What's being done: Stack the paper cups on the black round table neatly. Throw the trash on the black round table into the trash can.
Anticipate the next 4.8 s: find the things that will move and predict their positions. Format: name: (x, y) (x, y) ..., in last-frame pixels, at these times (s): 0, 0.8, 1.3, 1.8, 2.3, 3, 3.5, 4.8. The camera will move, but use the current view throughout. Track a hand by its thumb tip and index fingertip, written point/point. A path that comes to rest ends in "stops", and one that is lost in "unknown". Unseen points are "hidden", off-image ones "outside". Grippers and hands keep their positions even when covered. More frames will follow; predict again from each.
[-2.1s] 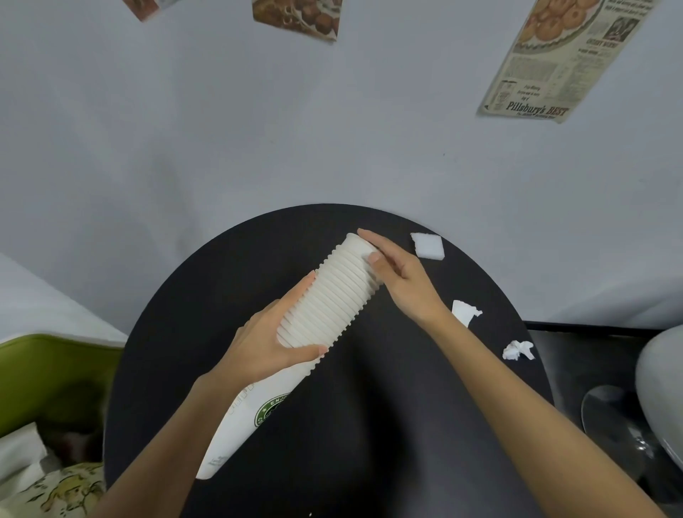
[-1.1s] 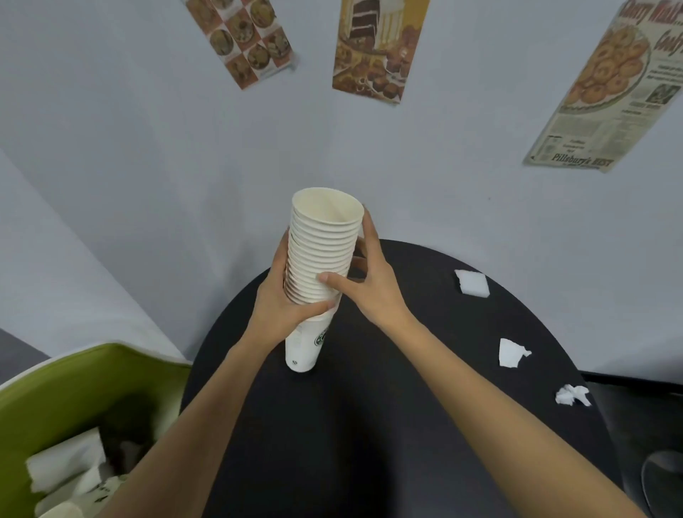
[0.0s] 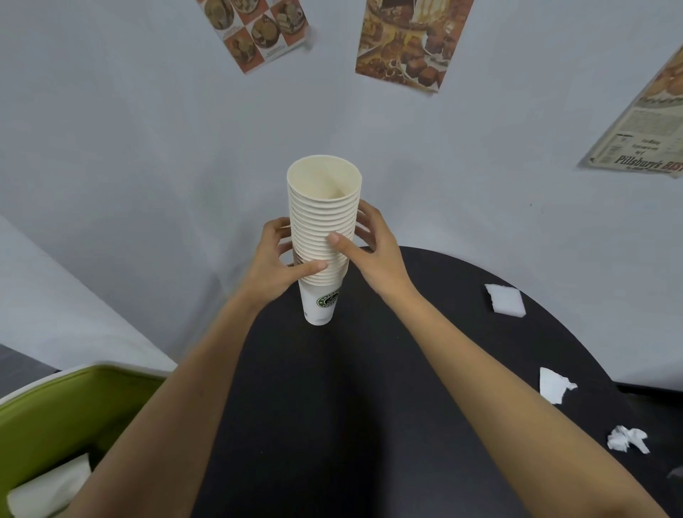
white foam square: (506, 300) (506, 300) (506, 300) (506, 300) (506, 300) (494, 297) (532, 317) outside
flat white paper scrap: (555, 386) (555, 386) (555, 386) (555, 386) (555, 386) (555, 386) (555, 386) (567, 398)
left hand: (328, 266)/(297, 224) (332, 266)/(307, 224) (318, 322)/(310, 305) (417, 374)/(423, 364) (482, 378)/(482, 353) (479, 377)/(486, 357) (478, 383)/(486, 357) (551, 396)/(556, 390)
right hand: (329, 235)/(350, 201) (338, 256)/(357, 227) (424, 323)/(417, 305) (511, 362)/(502, 351) (536, 342)/(528, 330) (483, 304)/(501, 280) (516, 322)/(532, 301) outside

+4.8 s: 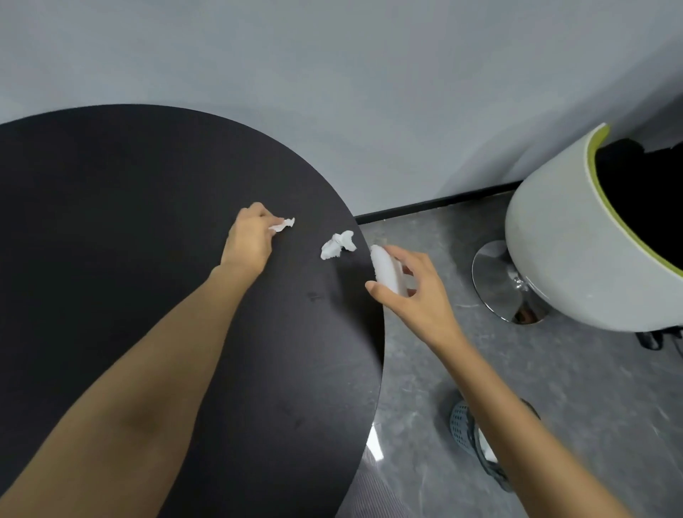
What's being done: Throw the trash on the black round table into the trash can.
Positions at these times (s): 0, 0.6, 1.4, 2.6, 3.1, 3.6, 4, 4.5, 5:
white foam square: (387, 270) (512, 395) outside hidden hidden hidden hidden hidden hidden
flat white paper scrap: (282, 225) (342, 275) (565, 440) hidden hidden hidden hidden hidden hidden
crumpled white tissue: (337, 245) (337, 245) (337, 245) (337, 245) (337, 245) (348, 252) (445, 326) (552, 407) hidden
left hand: (266, 230)/(277, 221) (348, 270)/(348, 263) (549, 438)/(554, 437) (505, 372)/(513, 376) (381, 277)/(394, 275) (339, 261)/(349, 240) (371, 270)/(373, 271) (543, 403)/(551, 407) (550, 449)/(552, 450)
right hand: (368, 284)/(380, 245) (482, 404)/(511, 364) (611, 501)/(605, 502) (568, 416)/(565, 410) (484, 361)/(481, 358) (489, 396)/(486, 395) (531, 430)/(525, 423) (625, 508)/(627, 502) outside

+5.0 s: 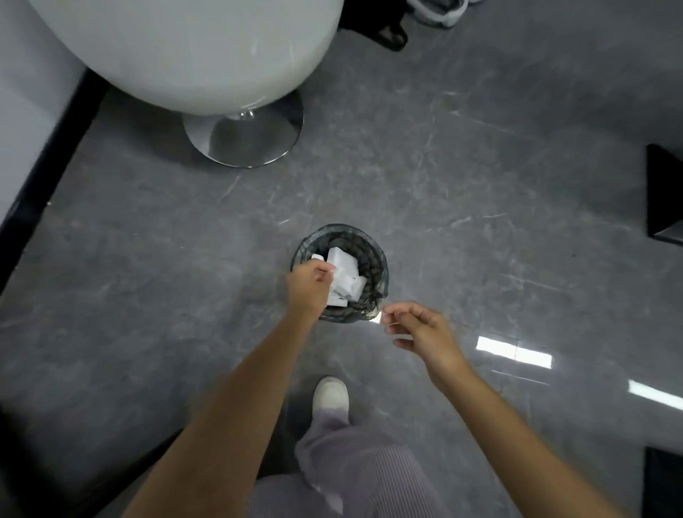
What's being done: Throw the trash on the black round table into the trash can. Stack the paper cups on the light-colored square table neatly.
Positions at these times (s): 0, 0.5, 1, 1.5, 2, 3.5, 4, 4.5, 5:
left hand: (325, 278)/(330, 274) (307, 282)/(314, 275) (248, 340)/(269, 350) outside unknown
right hand: (397, 314)/(383, 313) (396, 318)/(382, 318) (425, 480)/(397, 501) unknown

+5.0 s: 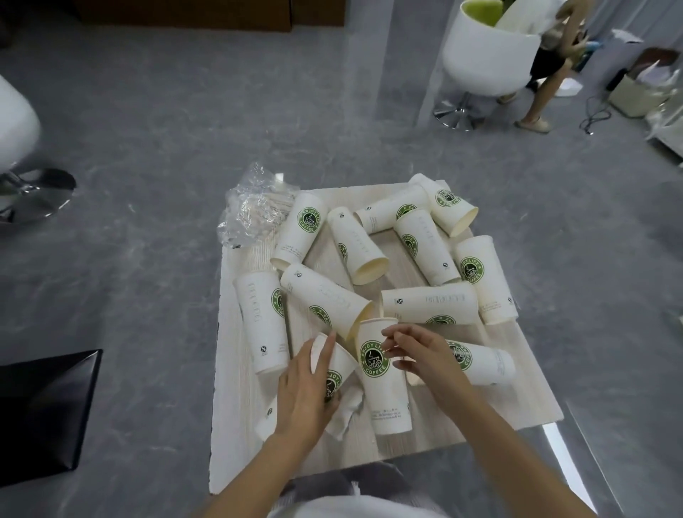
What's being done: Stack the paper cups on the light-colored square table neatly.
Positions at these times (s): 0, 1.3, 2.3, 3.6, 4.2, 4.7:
white paper cup with green logo: (318, 385) (305, 394) (297, 390) (292, 372) (225, 373) (197, 366)
white paper cup with green logo: (383, 376) (378, 377) (399, 332) (322, 315) hidden hidden
left hand: (344, 403)/(330, 335) (337, 403)/(300, 335) (324, 400)/(302, 321) (330, 378)/(294, 296) (255, 372)/(210, 303) (228, 362)/(181, 300)
right hand: (393, 337)/(382, 335) (373, 326)/(364, 317) (427, 274)/(407, 270) (324, 310)/(308, 295) (276, 277)/(257, 278) (242, 281)/(229, 281)

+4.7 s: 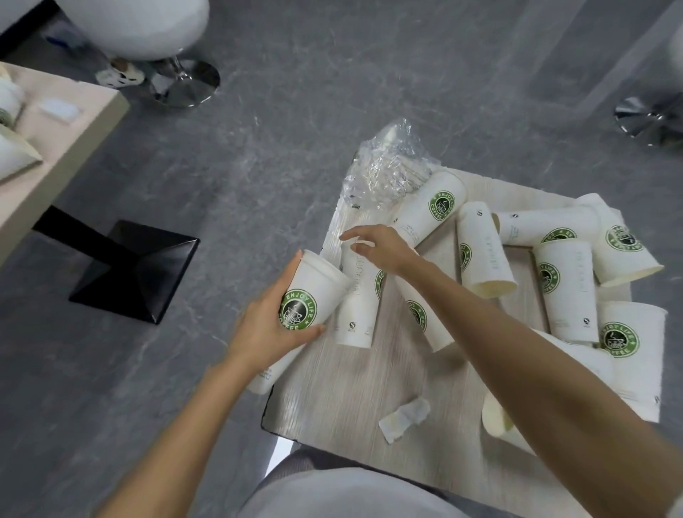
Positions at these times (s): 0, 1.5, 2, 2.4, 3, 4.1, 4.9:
white paper cup with green logo: (292, 318) (358, 353) (390, 363) (393, 362) (353, 356) (371, 356) (394, 369)
white paper cup with green logo: (362, 294) (419, 303) (452, 318) hidden hidden hidden hidden
white paper cup with green logo: (426, 314) (426, 314) (426, 314) (426, 314) (438, 309) (494, 324) (489, 341)
left hand: (321, 328)/(300, 251) (392, 374)/(382, 275) (424, 382)/(425, 284) (423, 382)/(423, 289) (380, 371)/(373, 283) (398, 379)/(410, 288) (436, 385)/(435, 297)
right hand: (353, 247)/(340, 242) (431, 286)/(415, 267) (458, 308)/(445, 286) (489, 330)/(486, 310) (450, 328)/(462, 306) (517, 295)/(503, 265) (474, 321)/(461, 295)

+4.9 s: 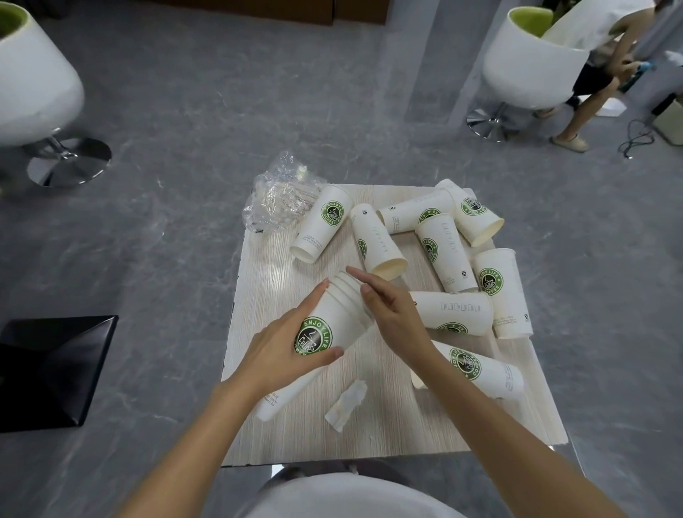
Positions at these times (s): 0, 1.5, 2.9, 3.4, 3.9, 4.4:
white paper cup with green logo: (306, 347) (333, 355) (315, 350) (324, 343) (322, 341) (314, 325)
white paper cup with green logo: (473, 371) (478, 373) (402, 277) (390, 274) (385, 279) hidden
left hand: (345, 350)/(324, 277) (368, 364)/(353, 293) (353, 360)/(334, 282) (364, 350)/(342, 272) (361, 350)/(345, 274) (350, 329)/(327, 259)
right hand: (361, 288)/(347, 272) (420, 385)/(416, 335) (404, 264)/(404, 252) (391, 281)/(392, 251) (386, 285)/(371, 267) (395, 263)/(402, 243)

